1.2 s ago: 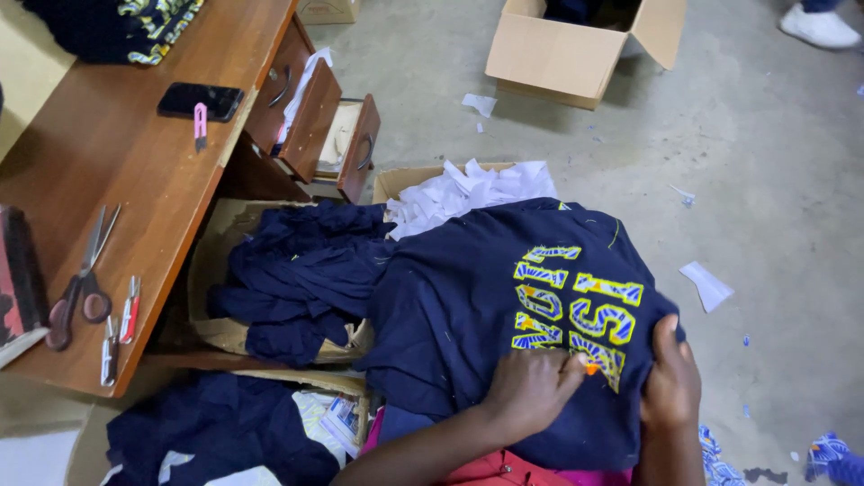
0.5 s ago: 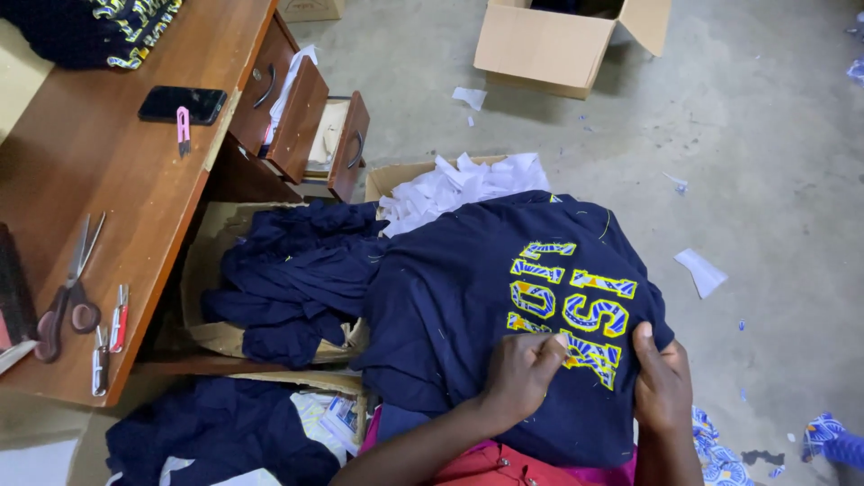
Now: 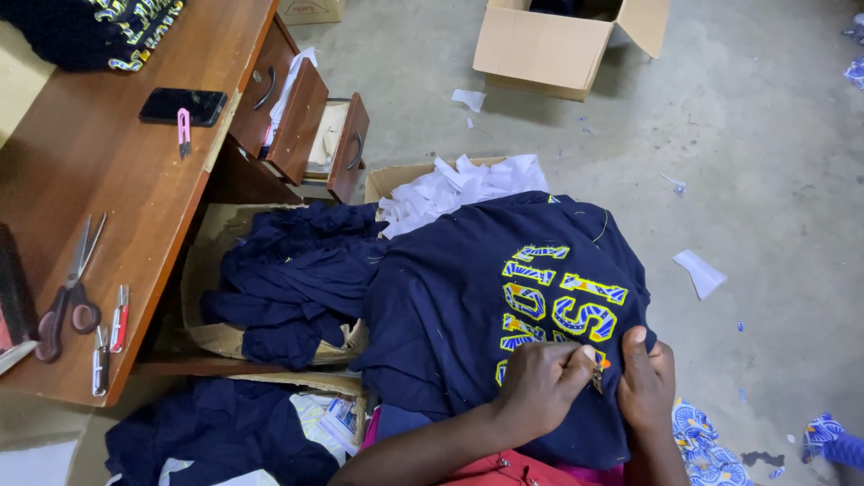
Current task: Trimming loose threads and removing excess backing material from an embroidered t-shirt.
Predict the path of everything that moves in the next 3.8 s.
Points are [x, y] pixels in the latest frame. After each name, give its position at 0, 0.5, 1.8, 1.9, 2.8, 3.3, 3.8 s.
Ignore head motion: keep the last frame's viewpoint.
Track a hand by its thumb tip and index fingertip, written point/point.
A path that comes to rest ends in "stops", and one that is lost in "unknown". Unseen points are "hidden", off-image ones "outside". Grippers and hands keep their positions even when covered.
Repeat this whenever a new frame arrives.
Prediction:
purple thread snips: [594, 367] [558, 351] [557, 428] [537, 378] [470, 291] [522, 336] [512, 334]
left hand: [590, 350]/[571, 382] [580, 363]/[572, 372] [572, 448]/[586, 449] [541, 404]/[552, 398] [481, 290]/[463, 256] [511, 341]/[517, 338] [503, 324]/[500, 355]
right hand: [636, 325]/[603, 352] [649, 315]/[614, 313] [648, 306]/[613, 285] [651, 311]/[622, 290] [602, 333]/[591, 325] [570, 341]/[560, 316] [554, 321]/[557, 299]

